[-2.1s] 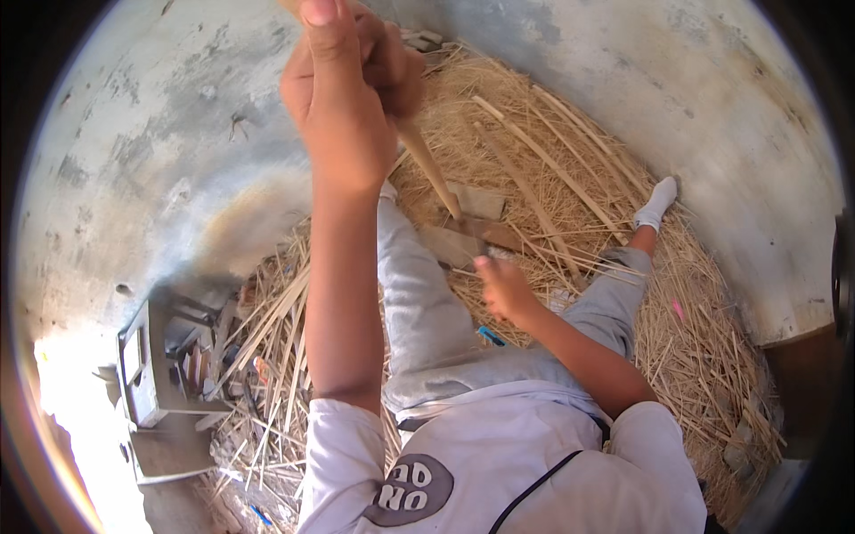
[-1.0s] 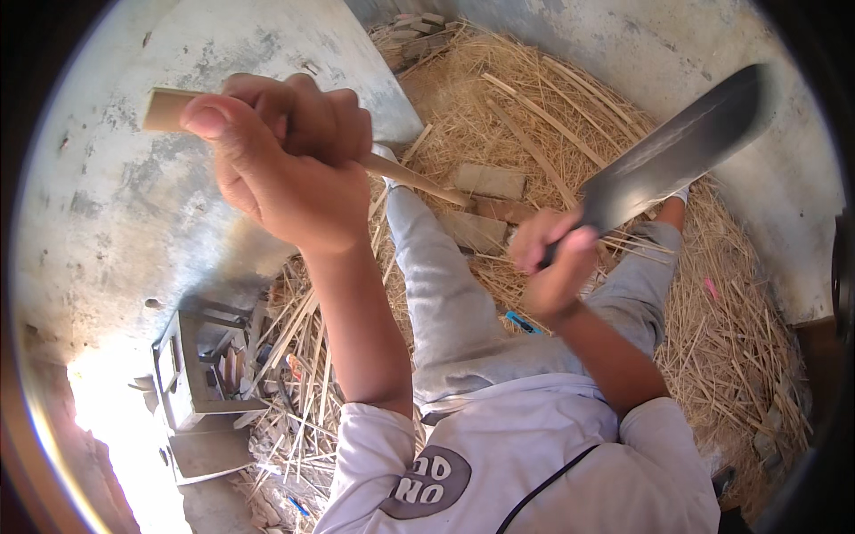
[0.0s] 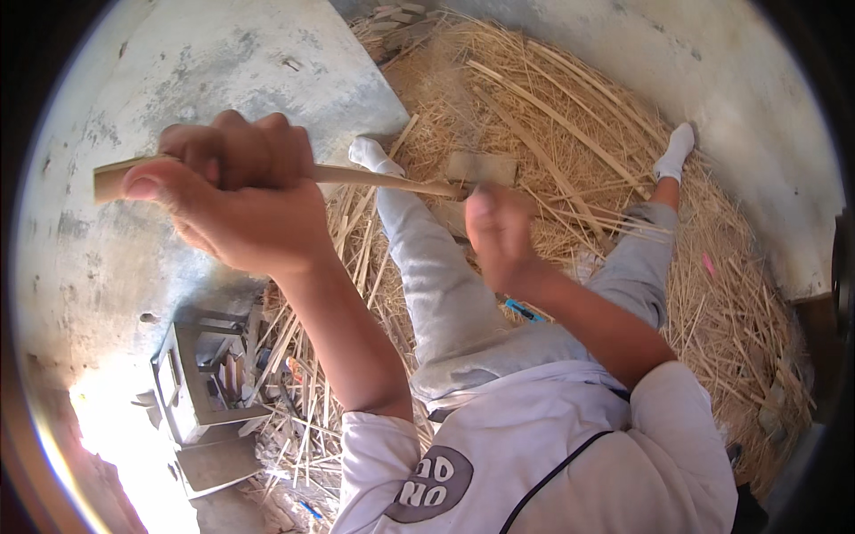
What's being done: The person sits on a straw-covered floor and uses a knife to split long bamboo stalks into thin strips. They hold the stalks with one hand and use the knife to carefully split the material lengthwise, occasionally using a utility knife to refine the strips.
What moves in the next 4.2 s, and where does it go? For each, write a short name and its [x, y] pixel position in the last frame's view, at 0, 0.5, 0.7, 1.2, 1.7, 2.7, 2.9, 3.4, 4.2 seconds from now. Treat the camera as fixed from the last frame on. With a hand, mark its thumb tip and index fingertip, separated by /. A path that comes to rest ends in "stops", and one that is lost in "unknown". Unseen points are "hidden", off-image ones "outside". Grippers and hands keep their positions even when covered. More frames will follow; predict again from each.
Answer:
long bamboo strip: [329, 174] [326, 213] [313, 185] [323, 198] [336, 204] [381, 224] [352, 199] [280, 217] [379, 248]
large black knife: [470, 158] [449, 209] [408, 143] [454, 213] [416, 206] [498, 160] [515, 135] [516, 131] [532, 144]
left hand: [120, 194]/[216, 181] [142, 265]/[223, 228] [123, 214]/[209, 191] [145, 215]/[235, 192] [133, 289]/[220, 236] [142, 492]/[169, 483] [174, 531]/[195, 517] outside [154, 436]/[254, 365]
right hand: [469, 202]/[469, 211] [486, 238]/[498, 277] [456, 218]/[470, 220] [459, 225]/[480, 254] [441, 248]/[451, 259] [534, 179]/[543, 220] [553, 164]/[556, 212] [584, 189]/[573, 251] [569, 185]/[575, 235]

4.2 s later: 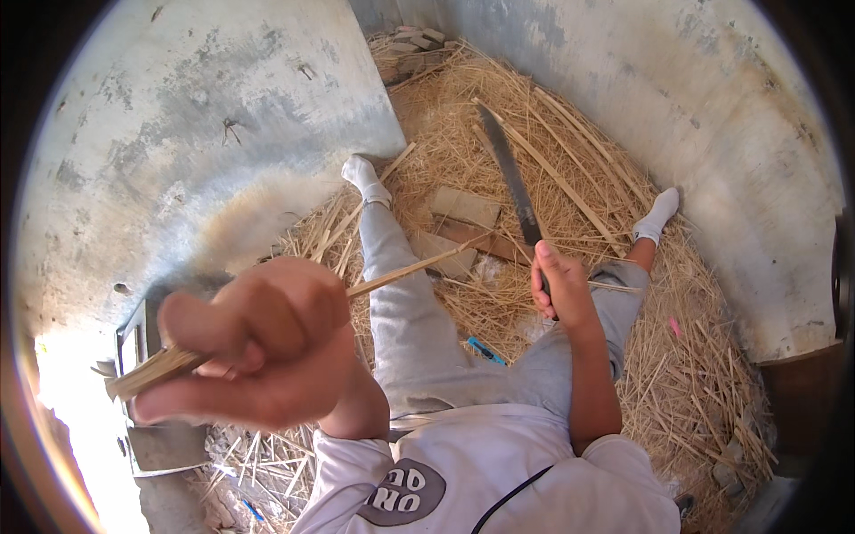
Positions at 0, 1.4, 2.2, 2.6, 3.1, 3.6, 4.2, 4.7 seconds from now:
long bamboo strip: [361, 288] [383, 276] [328, 240] [332, 289] [365, 242] [324, 268] [395, 334] [416, 325]
large black knife: [517, 198] [486, 273] [479, 297] [485, 343] [471, 259] [498, 266] [486, 281] [452, 261]
left hand: [142, 412]/[243, 368] [131, 337]/[246, 320] [129, 242]/[179, 239] [113, 252]/[134, 262] [163, 253]/[184, 251] [101, 325]/[144, 309] [230, 446]/[296, 382] [233, 447]/[306, 376]
right hand: [544, 242]/[542, 288] [489, 290]/[497, 312] [480, 283]/[487, 316] [481, 327]/[493, 361] [507, 297]/[502, 334] [528, 291]/[528, 331] [499, 306]/[501, 324] [473, 298]/[488, 301]

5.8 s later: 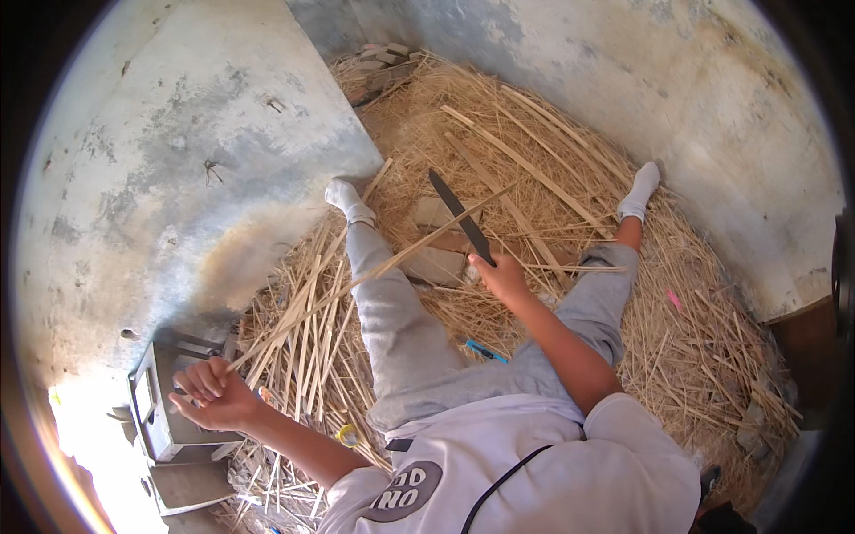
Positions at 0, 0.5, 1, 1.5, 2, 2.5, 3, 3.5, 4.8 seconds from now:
long bamboo strip: [358, 282] [382, 301] [365, 319] [399, 343] [354, 332] [329, 246] [287, 280] [420, 354] [341, 178]
large black knife: [464, 220] [450, 260] [478, 259] [491, 259] [472, 249] [463, 252] [433, 214] [469, 247] [445, 229]
left hand: [168, 389]/[198, 398] [204, 392]/[223, 404] [188, 409]/[218, 424] [297, 392]/[331, 408] [148, 499]/[199, 455] [103, 227]/[146, 267] [110, 460]/[76, 393] [425, 363]/[369, 294] [122, 146]/[186, 145]
right hand: [471, 260]/[484, 279] [457, 315]/[476, 326] [467, 289]/[488, 296] [481, 277]/[483, 291] [478, 278]/[491, 295] [473, 281]/[481, 302] [451, 256]/[458, 272] [471, 270]/[476, 294] [453, 264]/[464, 276]

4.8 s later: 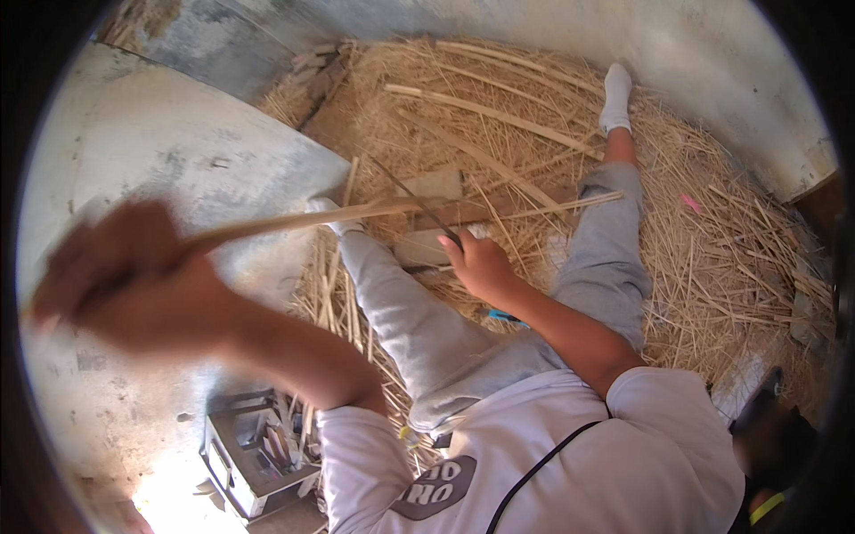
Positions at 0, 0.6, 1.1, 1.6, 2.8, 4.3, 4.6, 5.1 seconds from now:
long bamboo strip: [267, 224] [289, 267] [331, 201] [326, 244] [372, 338] [289, 244] [271, 232] [261, 222]
large black knife: [425, 208] [419, 199] [475, 227] [464, 222] [469, 246] [456, 244] [450, 242] [445, 237]
left hand: [80, 302]/[123, 271] [117, 312]/[154, 271] [218, 198]/[266, 191] [154, 246]/[188, 290] [252, 485]/[293, 437] [141, 267]/[218, 248] [141, 220]/[216, 211] [140, 225]/[200, 220]
right hand: [444, 241]/[461, 248] [441, 237]/[458, 246] [484, 239]/[500, 250] [478, 243]/[496, 260] [460, 258]/[467, 270] [470, 264]/[440, 214] [464, 260]/[444, 216] [455, 252]/[435, 214]

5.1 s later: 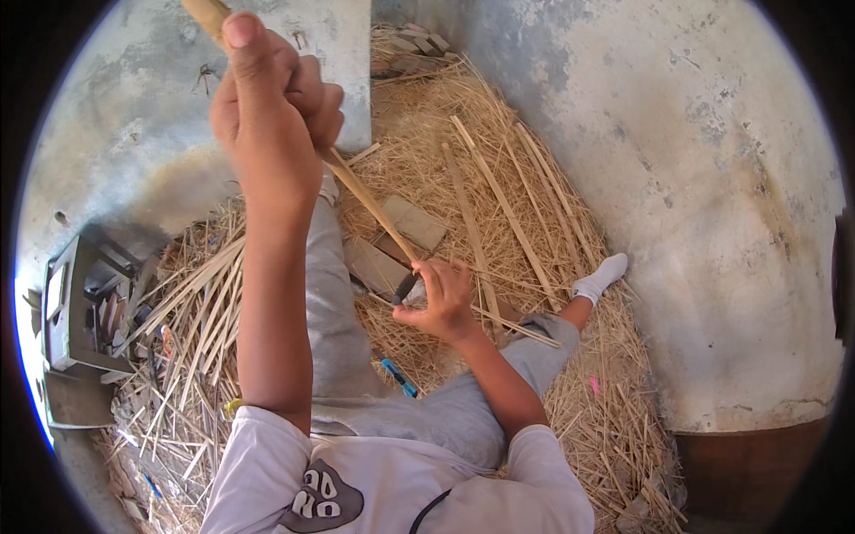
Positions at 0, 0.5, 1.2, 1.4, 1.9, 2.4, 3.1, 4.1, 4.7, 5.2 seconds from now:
long bamboo strip: [337, 163] [382, 151] [450, 149] [436, 144] [438, 137] [434, 154] [366, 148] [318, 198] [409, 184] [453, 213]
large black knife: [406, 286] [417, 278] [428, 275] [419, 277] [414, 276] [420, 267] [463, 309] [560, 224] [577, 287] [586, 295]
left hand: [230, 18]/[275, 88] outside/[332, 54] outside/[458, 10] outside outside/[422, 13] outside/[384, 30] outside/[304, 30] [188, 53]/[241, 106] outside/[359, 69] outside/[425, 76]
right hand: [402, 302]/[417, 262] [394, 297]/[417, 285] [424, 317]/[432, 316] [419, 310]/[423, 308] [416, 291]/[428, 298] [417, 268]/[425, 263] [444, 321]/[450, 329] [524, 285]/[518, 287] [503, 297]/[496, 297] [502, 297]/[490, 296]

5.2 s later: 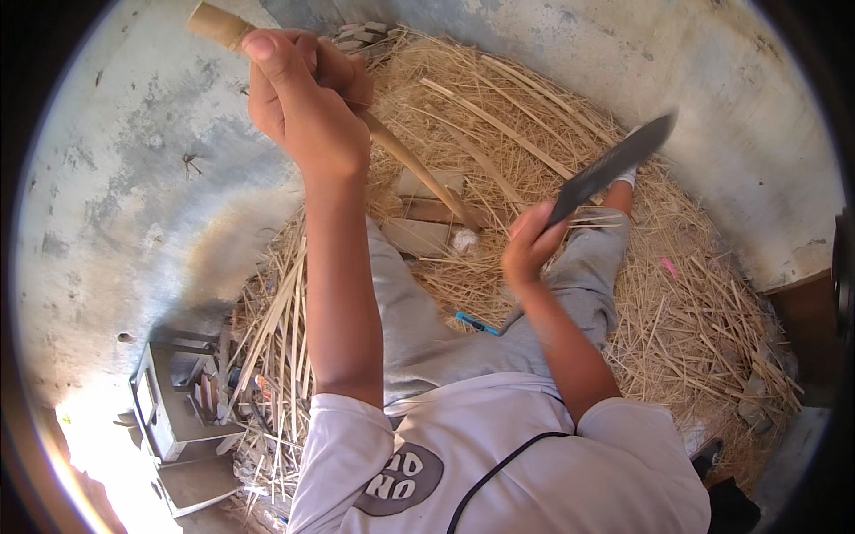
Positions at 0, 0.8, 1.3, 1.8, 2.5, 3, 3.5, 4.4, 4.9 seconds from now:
long bamboo strip: [374, 128] [324, 150] [304, 166] [305, 158] [292, 181] [275, 190] [282, 164] [331, 148] [337, 154]
large black knife: [604, 170] [461, 190] [467, 222] [472, 210] [522, 89] [567, 74] [532, 94] [508, 184] [517, 171]
left hand: [240, 36]/[306, 61] [176, 104]/[240, 116] [162, 136]/[215, 146] [161, 126]/[223, 129] [156, 157]/[211, 162] [154, 180]/[206, 174] [167, 140]/[220, 137] [192, 99]/[261, 106] [186, 112]/[246, 120]
right hand: [525, 204]/[517, 209] [481, 212]/[487, 236] [478, 240]/[481, 266] [480, 233]/[485, 255] [522, 156]/[517, 178] [560, 140]/[553, 168] [529, 159]/[534, 187] [506, 223]/[513, 242] [507, 220]/[518, 242]

